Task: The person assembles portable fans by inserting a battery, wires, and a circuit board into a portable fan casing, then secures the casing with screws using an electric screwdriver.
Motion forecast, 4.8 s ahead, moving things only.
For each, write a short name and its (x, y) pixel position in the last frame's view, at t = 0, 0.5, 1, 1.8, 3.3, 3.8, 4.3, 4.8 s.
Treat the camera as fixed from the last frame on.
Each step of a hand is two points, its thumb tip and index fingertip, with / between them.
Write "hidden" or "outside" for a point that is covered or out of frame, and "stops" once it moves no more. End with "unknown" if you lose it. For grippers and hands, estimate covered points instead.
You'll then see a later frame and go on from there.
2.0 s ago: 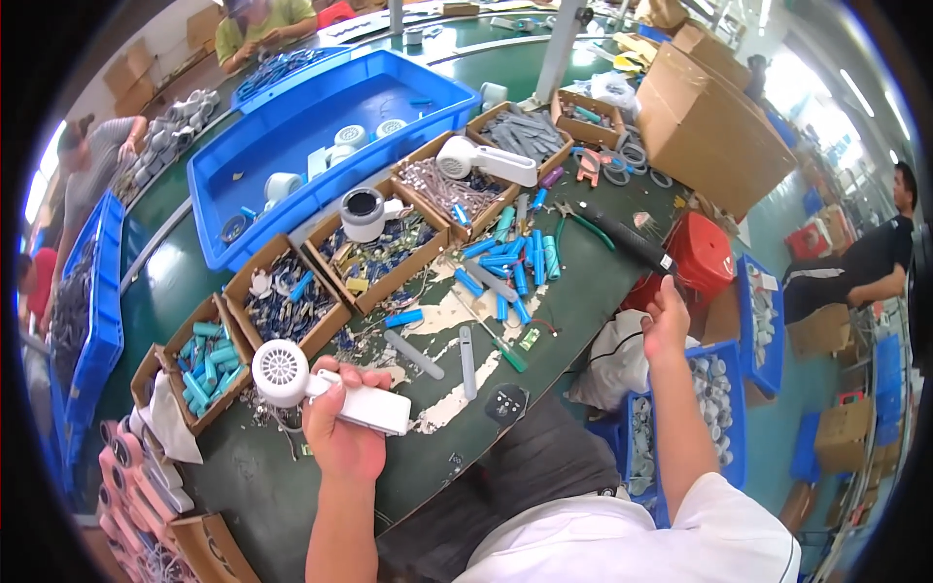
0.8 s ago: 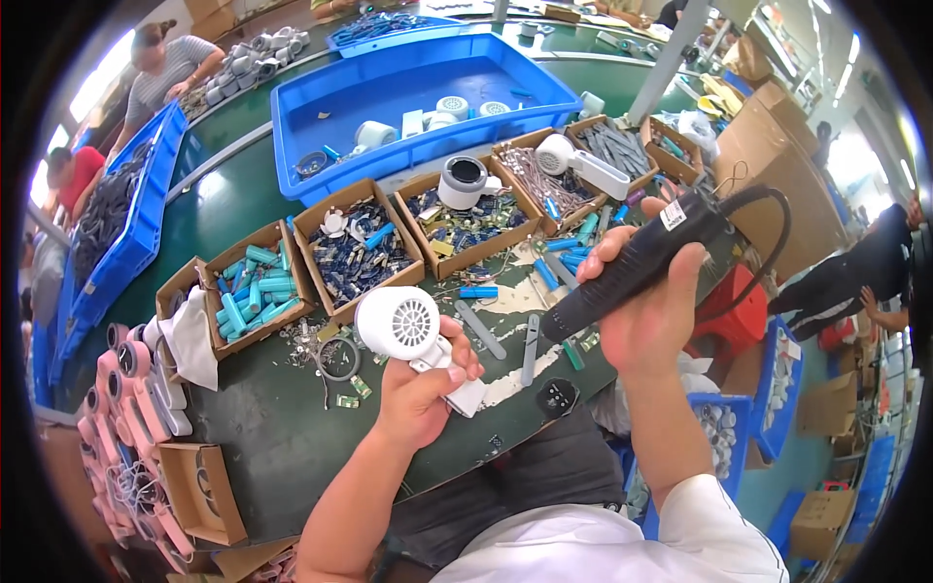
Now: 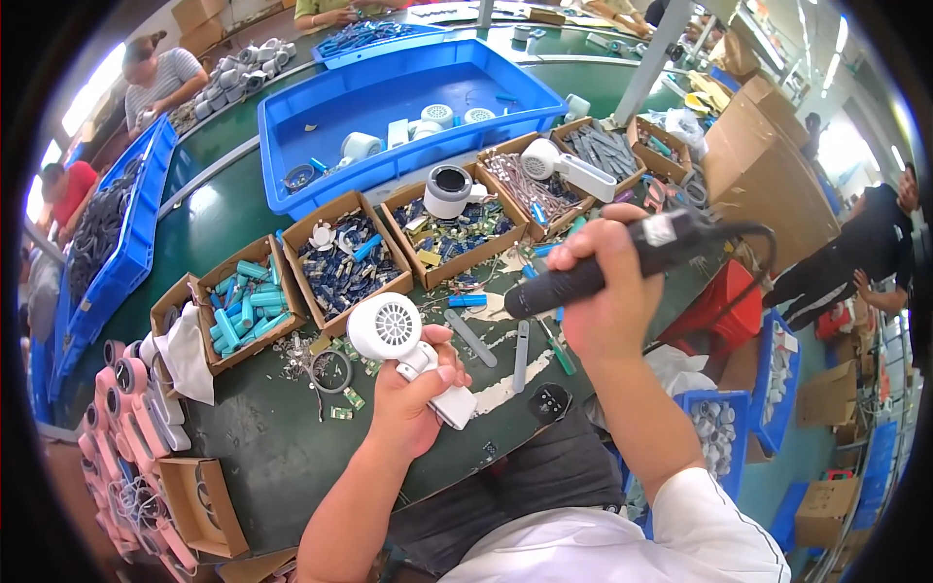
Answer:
black electric screwdriver: (609, 265) (615, 302) (619, 301) (618, 343) (585, 411) (622, 312) (595, 295) (626, 342)
left hand: (449, 379)/(447, 331) (462, 378)/(445, 341) (473, 379)/(450, 351) (463, 382)/(454, 342) (466, 389)/(452, 345) (430, 357)/(431, 317) (426, 354)/(430, 315) (450, 357)/(448, 334)
right hand: (603, 225)/(610, 210) (663, 261)/(638, 240) (660, 264)/(628, 234) (648, 367)/(625, 276) (522, 467)/(542, 379) (583, 298)/(609, 256) (551, 283)/(567, 259) (670, 348)/(660, 289)

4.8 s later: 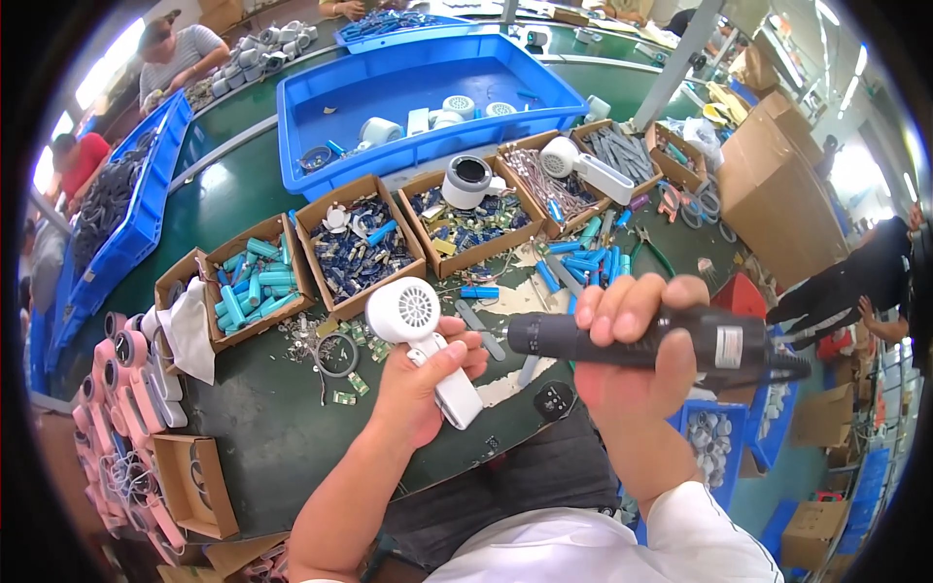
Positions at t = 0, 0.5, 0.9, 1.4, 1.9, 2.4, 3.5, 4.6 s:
white portable fan with open-sided handle: (424, 347) (430, 350) (439, 358) (437, 358) (424, 341) (424, 341) (416, 348) (393, 320)
black electric screwdriver: (641, 341) (635, 346) (639, 341) (631, 329) (642, 335) (613, 365) (615, 422) (692, 257)
left hand: (459, 347)/(458, 324) (476, 360)/(465, 340) (486, 370)/(471, 347) (483, 370)/(468, 347) (477, 370)/(460, 315) (463, 374)/(460, 309) (461, 367)/(445, 308) (433, 346)/(406, 289)
right hand: (686, 349)/(678, 290) (683, 349)/(666, 293) (672, 344)/(647, 285) (654, 331)/(630, 276) (663, 332)/(658, 270) (647, 394)/(637, 298) (578, 473)/(602, 401) (640, 332)/(654, 341)

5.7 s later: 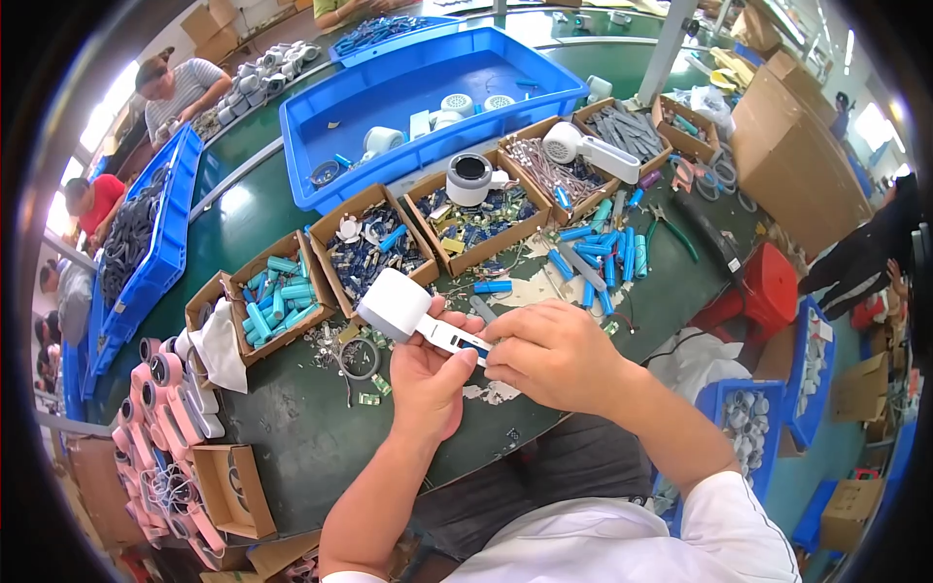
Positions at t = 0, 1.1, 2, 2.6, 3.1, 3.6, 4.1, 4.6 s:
white portable fan with open-sided handle: (423, 322) (421, 321) (441, 312) stops
left hand: (470, 353)/(441, 302) (444, 341)/(429, 305) (453, 333)/(449, 304) unknown
right hand: (499, 371)/(502, 360) (495, 379)/(487, 346) (492, 364)/(484, 332) stops

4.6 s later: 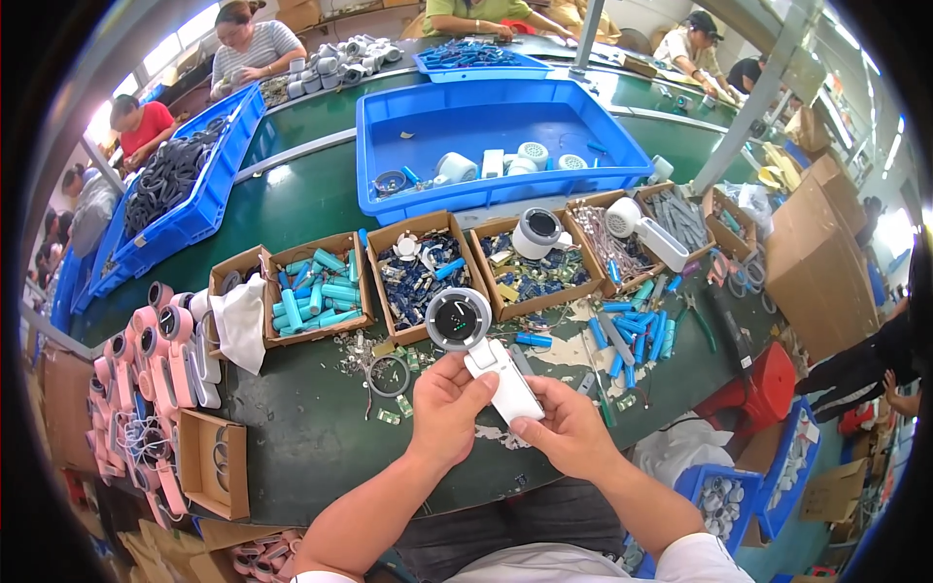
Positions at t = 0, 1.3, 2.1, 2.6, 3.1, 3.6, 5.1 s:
white portable fan with open-sided handle: (484, 354) (609, 65) (386, 274) (437, 274) (613, 73) (579, 73) (694, 128)
white portable fan with gray-sided handle: (646, 230) (646, 230) (646, 230) (646, 230) (646, 230) (646, 230) (481, 414)
left hand: (491, 377)/(490, 345) (497, 442)/(490, 417) (459, 377)/(393, 315) (453, 372)/(380, 300) (482, 419)/(475, 378) (476, 401)/(468, 381) (431, 347)/(483, 332)
right hand: (515, 422)/(512, 380) (637, 104)/(631, 97) (556, 365)/(531, 338) (560, 362)/(537, 336) (636, 88)/(636, 93) (596, 72)/(595, 82) (528, 472)/(534, 450)

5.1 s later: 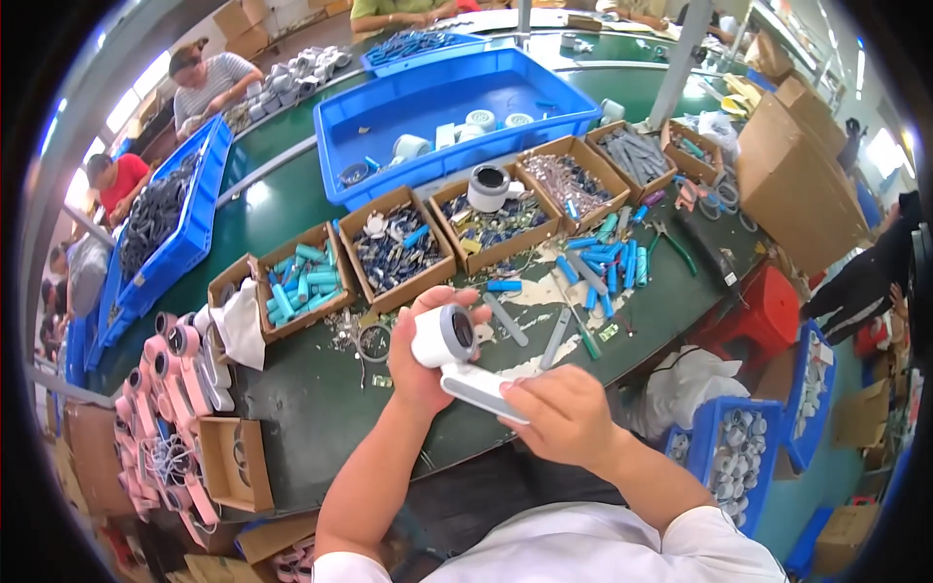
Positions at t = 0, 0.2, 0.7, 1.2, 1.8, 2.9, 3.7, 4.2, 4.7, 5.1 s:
black electric screwdriver: (710, 248) (710, 248) (710, 248) (710, 248) (710, 248) (710, 248) (710, 248) (710, 248) (710, 248) (734, 220)
white portable fan with gray-sided handle: (462, 367) (476, 344) (463, 351) (467, 346) (489, 331) (491, 331) (487, 334) (441, 348) (438, 346) (438, 338)
left hand: (399, 309)/(446, 288) (406, 327)/(451, 289) (389, 319)/(425, 275) (392, 317)/(431, 275) (432, 316)/(451, 286) (437, 320)/(450, 289) (433, 320)/(447, 290) (399, 324)/(444, 313) (390, 312)/(441, 282) (381, 310)/(441, 301)
right hand: (513, 415)/(510, 388) (528, 392)/(517, 380) (480, 384)/(497, 352) (484, 363)/(495, 342) (509, 349)/(517, 323) (507, 350)/(514, 325) (505, 351)/(511, 325) (479, 415)/(491, 388) (736, 288)/(729, 290) (756, 225)/(773, 226)

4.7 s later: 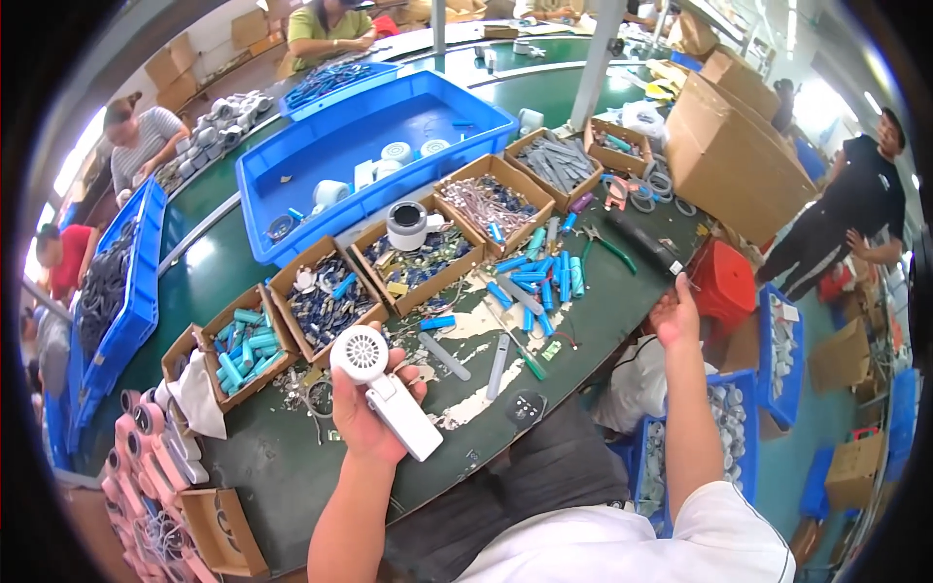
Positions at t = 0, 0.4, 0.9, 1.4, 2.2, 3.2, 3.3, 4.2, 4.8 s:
black electric screwdriver: (644, 245) (668, 210) (646, 326) (521, 398) (483, 412) (500, 384) (509, 368) (500, 363) (475, 382)
white portable fan with gray-sided handle: (383, 389) (381, 383) (384, 383) (384, 393) (388, 393) (392, 391) (398, 397) (390, 356) (393, 367)
left hand: (327, 367)/(374, 327) (320, 366)/(376, 347) (318, 364)/(379, 324) (316, 373)/(395, 356) (320, 377)/(390, 353) (324, 373)/(404, 348) (324, 375)/(413, 344) (381, 373)/(389, 335) (407, 372)/(363, 335)
right hand: (681, 274)/(674, 276) (692, 210)/(710, 207) (730, 279)/(656, 239) (668, 388)/(524, 292) (469, 456)/(478, 347) (514, 402)/(511, 322) (510, 380)/(516, 307) (457, 386)/(468, 336) (436, 413)/(440, 382)

